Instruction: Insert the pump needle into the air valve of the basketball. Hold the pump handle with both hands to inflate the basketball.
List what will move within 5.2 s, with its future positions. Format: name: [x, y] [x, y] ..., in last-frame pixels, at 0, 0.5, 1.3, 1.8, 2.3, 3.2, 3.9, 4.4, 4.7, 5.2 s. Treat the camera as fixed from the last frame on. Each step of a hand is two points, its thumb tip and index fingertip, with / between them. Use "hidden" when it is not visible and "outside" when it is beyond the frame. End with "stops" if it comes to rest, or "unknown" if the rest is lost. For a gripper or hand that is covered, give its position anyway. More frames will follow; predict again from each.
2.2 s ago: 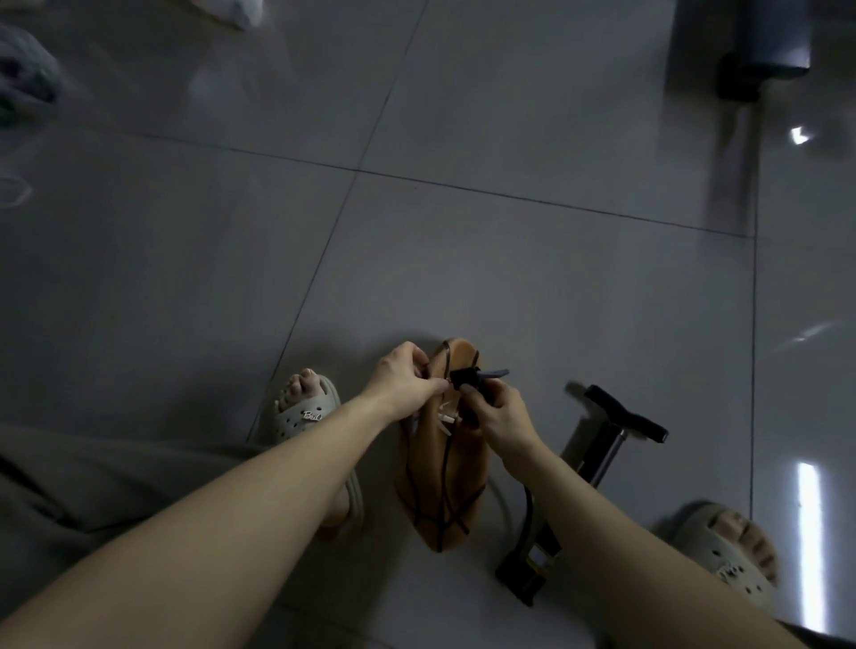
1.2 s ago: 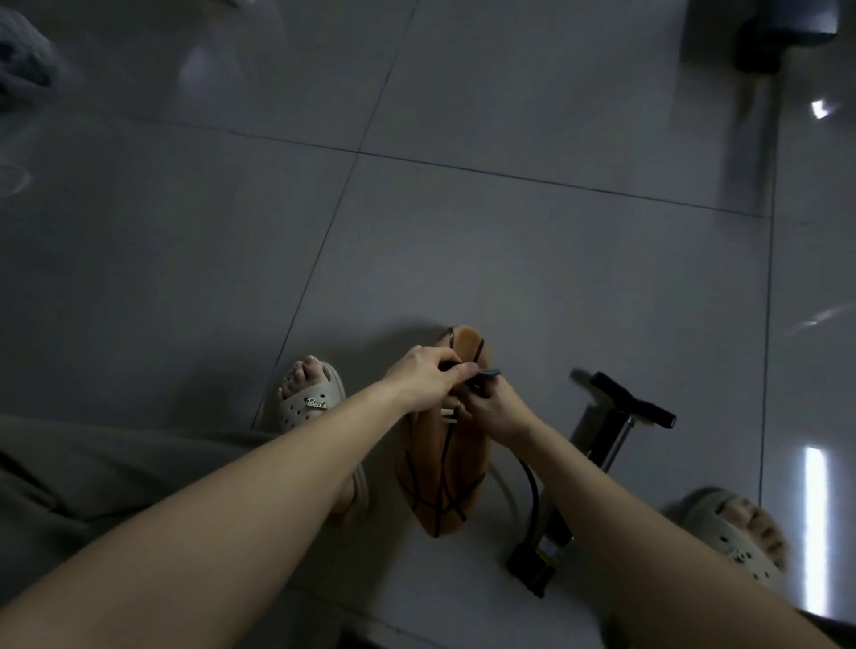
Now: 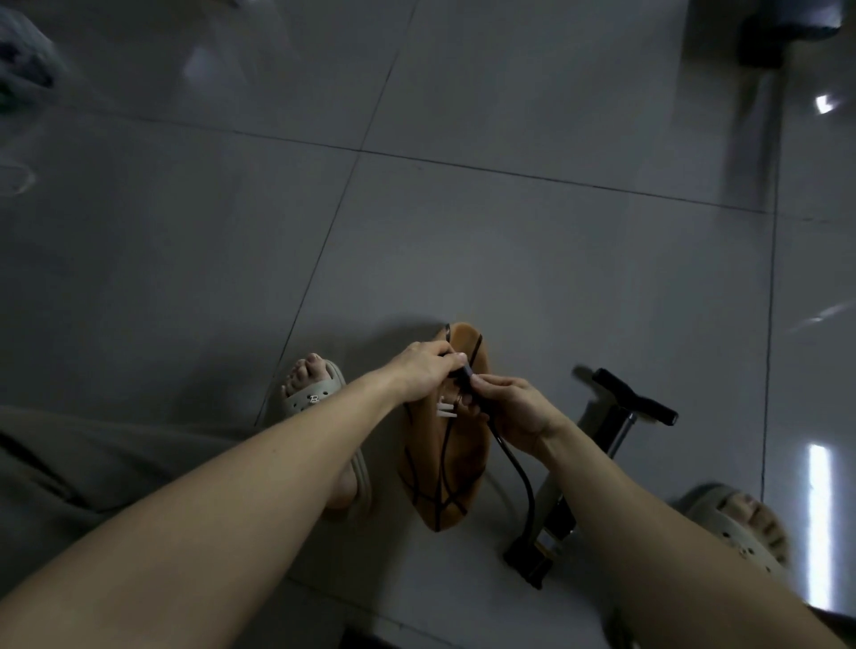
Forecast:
deflated orange basketball: [445, 428] [443, 391] [454, 376] [478, 370] stops
black hand pump with hose: [586, 472] [578, 474] [606, 412] [632, 412] [596, 396] [625, 465] [668, 467] [651, 460] [634, 454] [637, 451]
left hand: [462, 352]/[460, 367] [472, 343]/[455, 342] [473, 338]/[456, 303] [638, 373]/[642, 322] [585, 357]/[585, 319] [640, 450]/[662, 409] [686, 439]/[665, 404] [641, 456]/[636, 434] [634, 453]/[624, 434] [630, 463]/[629, 441]
right hand: [469, 380]/[452, 386] [618, 401]/[646, 373] [636, 329]/[640, 316] [665, 332]/[659, 313] [686, 414]/[659, 414] [713, 375]/[700, 353] [752, 482]/[774, 480] [688, 482]/[708, 496] [667, 478]/[677, 481] [698, 482]/[685, 472]

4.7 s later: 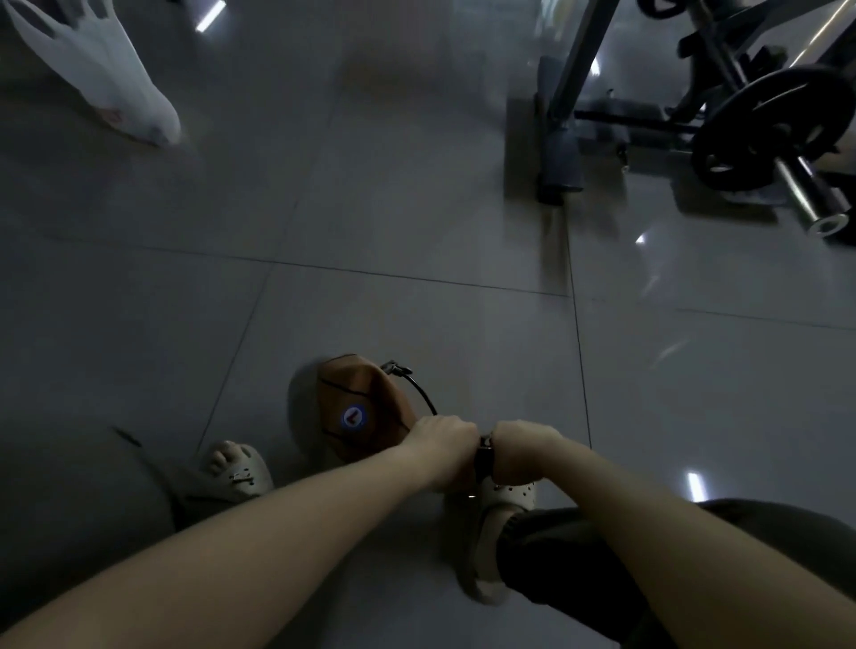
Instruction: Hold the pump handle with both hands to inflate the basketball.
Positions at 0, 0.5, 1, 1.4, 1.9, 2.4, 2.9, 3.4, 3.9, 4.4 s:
deflated orange basketball: [365, 415] [365, 415] [373, 415] [374, 414] [352, 430] stops
left hand: [470, 459]/[466, 449] [468, 467]/[469, 453] [387, 372]/[378, 373] [399, 381]/[380, 369] [378, 415]/[377, 391] [379, 404]/[377, 398] [385, 403]/[380, 398] [377, 400]/[376, 398] [377, 415]/[351, 380] [373, 410]/[359, 418]
right hand: [496, 475]/[502, 476] [509, 471]/[507, 469] [459, 406]/[466, 411] [413, 370]/[413, 357] [393, 415]/[391, 404] [392, 415]/[393, 411] [386, 413]/[391, 408] [397, 403]/[396, 405] [384, 412]/[381, 407] [385, 412]/[379, 408]

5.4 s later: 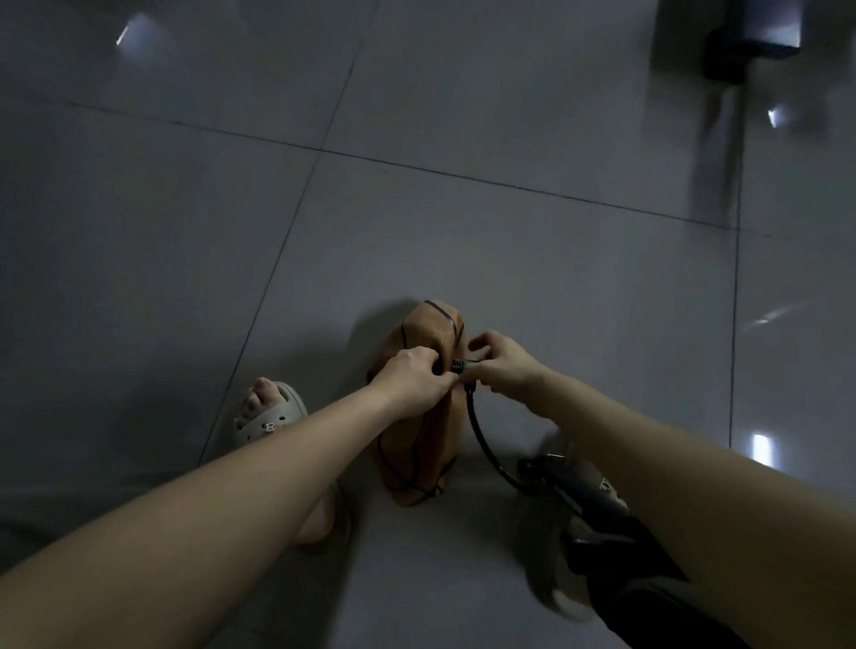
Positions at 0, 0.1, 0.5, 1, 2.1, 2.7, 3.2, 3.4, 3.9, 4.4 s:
deflated orange basketball: [420, 405] [420, 405] [417, 408] [418, 407] [417, 409] [424, 430] [424, 430] [424, 430] [424, 430] [433, 410]
black hand pump with hose: [591, 506] [591, 506] [591, 506] [591, 506] [591, 506] [617, 508] [693, 547] [622, 505] [601, 504] [601, 504]
left hand: [457, 370]/[441, 382] [459, 371]/[442, 381] [464, 366]/[462, 350] [456, 363]/[457, 365] [457, 364]/[449, 368] [567, 419]/[549, 400] [732, 526]/[721, 487] [623, 489]/[626, 464] [575, 417]/[545, 423] [490, 386]/[479, 360]
right hand: [459, 374]/[470, 349] [455, 387]/[487, 348] [459, 380]/[481, 369] [447, 375]/[488, 355] [465, 364]/[481, 369] [690, 600]/[640, 506] [753, 562]/[762, 551] [648, 512]/[639, 497] [650, 510]/[628, 482] [503, 371]/[507, 357]

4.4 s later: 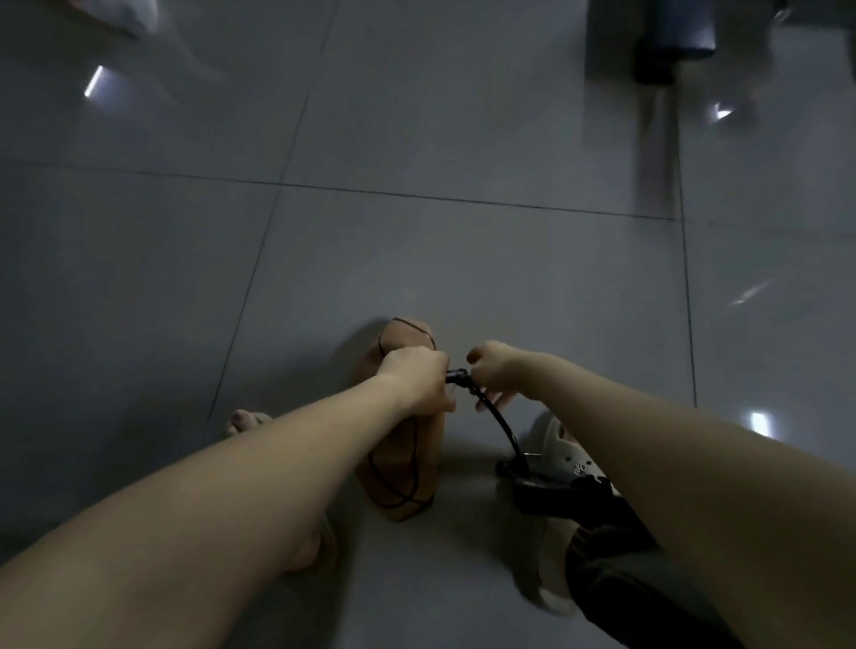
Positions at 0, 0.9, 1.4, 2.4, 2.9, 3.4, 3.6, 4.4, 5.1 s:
deflated orange basketball: [400, 423] [391, 426] [389, 422] [377, 424] [375, 428] [372, 413] [387, 416] stops
left hand: [454, 394]/[443, 370] [433, 396]/[428, 368] [437, 399]/[429, 381] [413, 393]/[394, 360] [407, 390]/[373, 379] [392, 394]/[361, 424] [402, 393]/[371, 423] [411, 395]/[387, 418] [413, 389]/[390, 417]
right hand: [464, 379]/[469, 364] [448, 413]/[439, 404] [454, 397]/[444, 387] [446, 394]/[436, 388] [450, 407]/[436, 396] [454, 418]/[439, 408] [447, 403]/[434, 394] [431, 392]/[428, 394] [436, 397]/[430, 397]

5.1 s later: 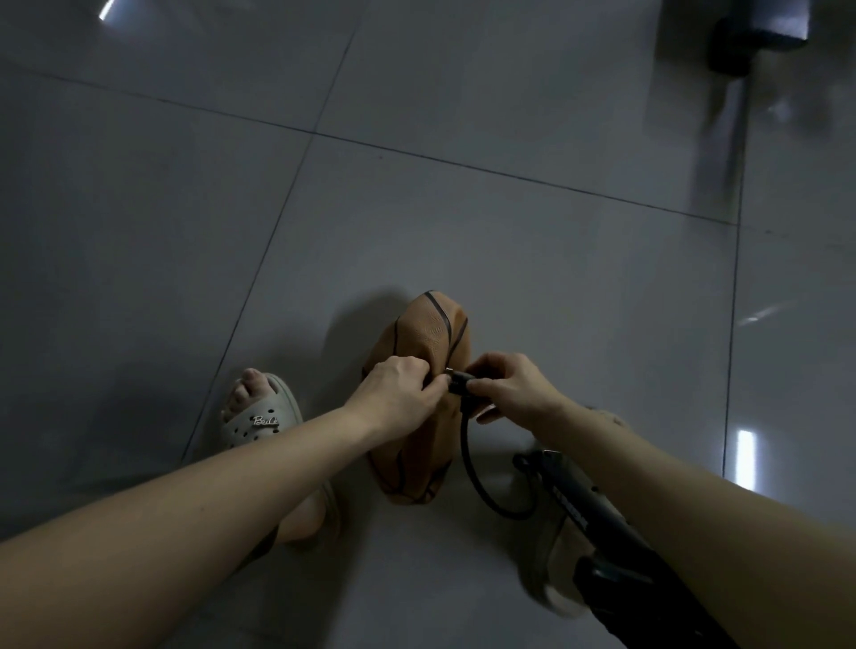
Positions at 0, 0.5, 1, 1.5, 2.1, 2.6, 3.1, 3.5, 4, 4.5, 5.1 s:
left hand: [448, 371]/[421, 398] [448, 369]/[422, 398] [450, 376]/[429, 402] [455, 375]/[435, 402] [454, 372]/[426, 393] [472, 379]/[484, 351] [448, 386]/[464, 351] [459, 381]/[462, 370] [458, 364]/[464, 362] [459, 358]/[461, 350] [451, 363]/[427, 374]
right hand: [470, 382]/[464, 380] [458, 364]/[453, 374] [454, 367]/[457, 384] [458, 364]/[462, 383] [458, 368]/[464, 383] [473, 363]/[467, 378] [468, 365]/[461, 379] [503, 364]/[496, 379] [481, 374]/[473, 376] [482, 377]/[472, 374] [473, 379]/[465, 377]

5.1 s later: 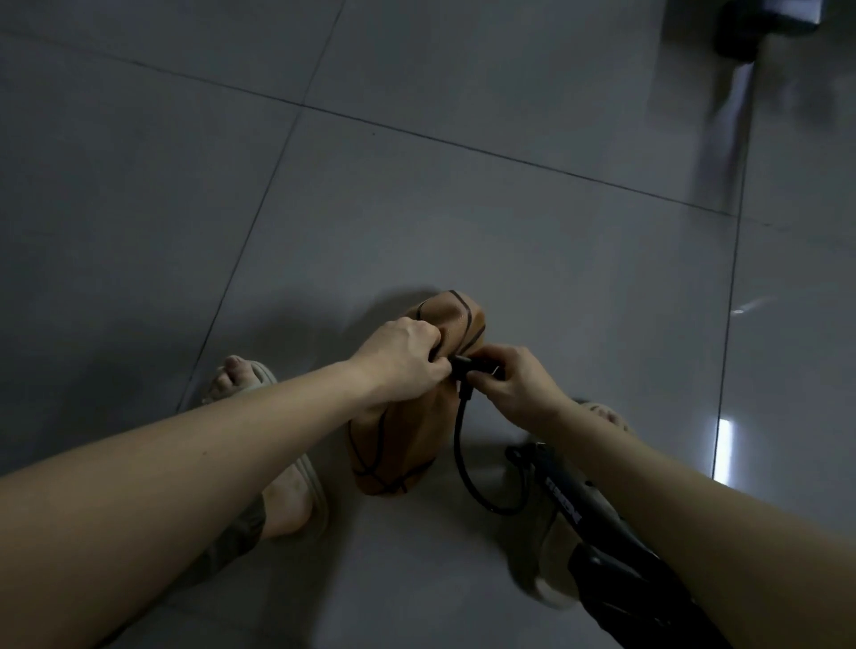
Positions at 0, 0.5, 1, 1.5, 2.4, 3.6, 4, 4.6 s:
left hand: [447, 355]/[422, 366] [449, 357]/[429, 371] [462, 365]/[445, 379] [463, 368]/[448, 384] [467, 372]/[456, 389] [496, 372]/[487, 360] [491, 362]/[486, 357] [483, 368]/[478, 357]
right hand: [469, 371]/[461, 369] [472, 376]/[465, 372] [491, 369]/[500, 390] [463, 395]/[512, 397] [482, 385]/[498, 391] [503, 374]/[507, 373] [476, 373]/[523, 386] [488, 369]/[515, 380]

